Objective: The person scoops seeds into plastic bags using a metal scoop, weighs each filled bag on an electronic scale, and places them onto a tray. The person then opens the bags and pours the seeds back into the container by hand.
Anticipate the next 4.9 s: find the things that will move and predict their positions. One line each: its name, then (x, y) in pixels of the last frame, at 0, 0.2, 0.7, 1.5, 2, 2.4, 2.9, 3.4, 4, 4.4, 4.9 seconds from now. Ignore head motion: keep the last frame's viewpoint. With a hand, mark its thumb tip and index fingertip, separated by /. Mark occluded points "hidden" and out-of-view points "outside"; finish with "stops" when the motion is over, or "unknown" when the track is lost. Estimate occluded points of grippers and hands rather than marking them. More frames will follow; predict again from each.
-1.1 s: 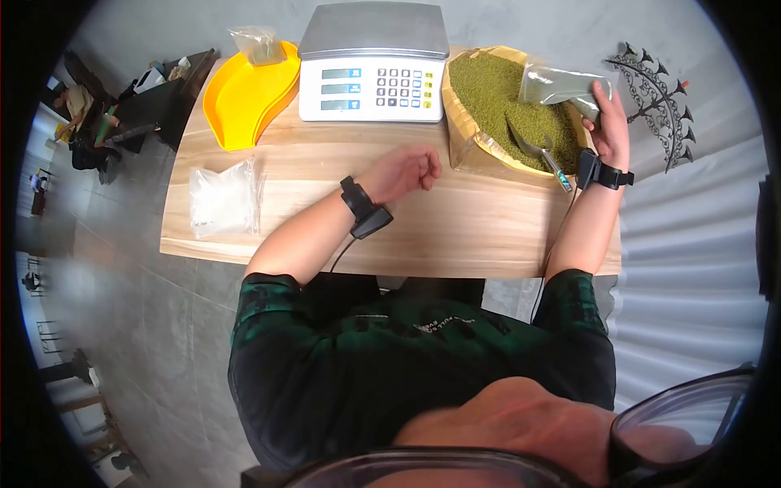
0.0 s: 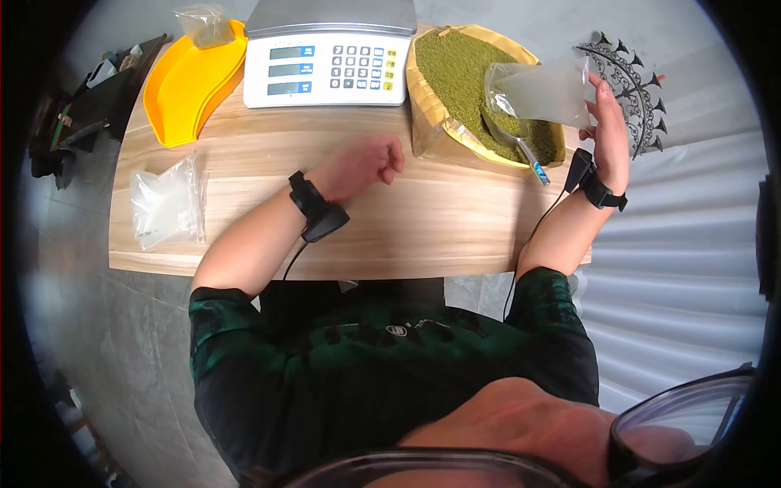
clear plastic seed bag: (537, 91) (538, 91) (534, 88) (534, 85) (534, 77) (546, 64) (496, 79) (390, 156) (334, 201) (298, 168) (303, 167)
left hand: (385, 139)/(395, 159) (384, 138)/(394, 157) (384, 136)/(393, 157) (383, 137)/(394, 157) (383, 138)/(393, 157) (382, 137)/(393, 158) (390, 151)/(401, 134) (334, 175)/(335, 179) (257, 218)/(275, 203) (263, 205)/(278, 165) (248, 180)/(270, 147)
right hand: (603, 82)/(584, 74) (613, 86)/(589, 76) (627, 87)/(600, 69) (585, 87)/(584, 82) (592, 83)/(594, 70) (618, 91)/(620, 73) (593, 111)/(595, 90) (438, 143)/(427, 120) (387, 157)/(370, 147) (359, 195)/(341, 163) (358, 221)/(339, 192)

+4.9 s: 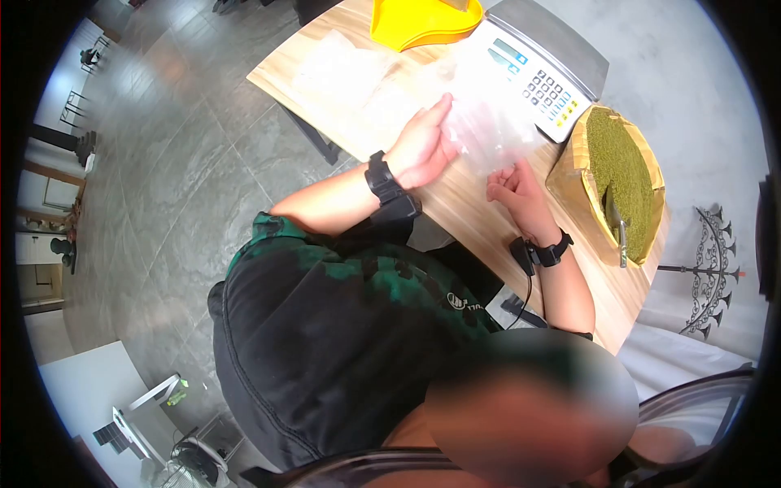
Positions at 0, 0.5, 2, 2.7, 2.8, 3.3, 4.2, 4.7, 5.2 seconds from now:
clear plastic seed bag: (486, 120) (344, 21) hidden (344, 71) stops
clear plastic seed bag: hidden hidden outside (547, 184) (551, 200) (636, 295) (649, 198) (671, 183) (670, 175)
left hand: (450, 95)/(474, 91) (322, 49)/(353, 20) outside (549, 159)/(561, 175) (546, 173)/(559, 191) (523, 160)/(526, 183) stops
right hand: (488, 187)/(490, 158) (493, 180)/(488, 168) (503, 174)/(494, 166) (556, 193)/(533, 173) (562, 213)/(540, 192) (649, 322)/(645, 309) (681, 178)/(683, 185) (688, 148)/(698, 143) (690, 147)/(702, 138)

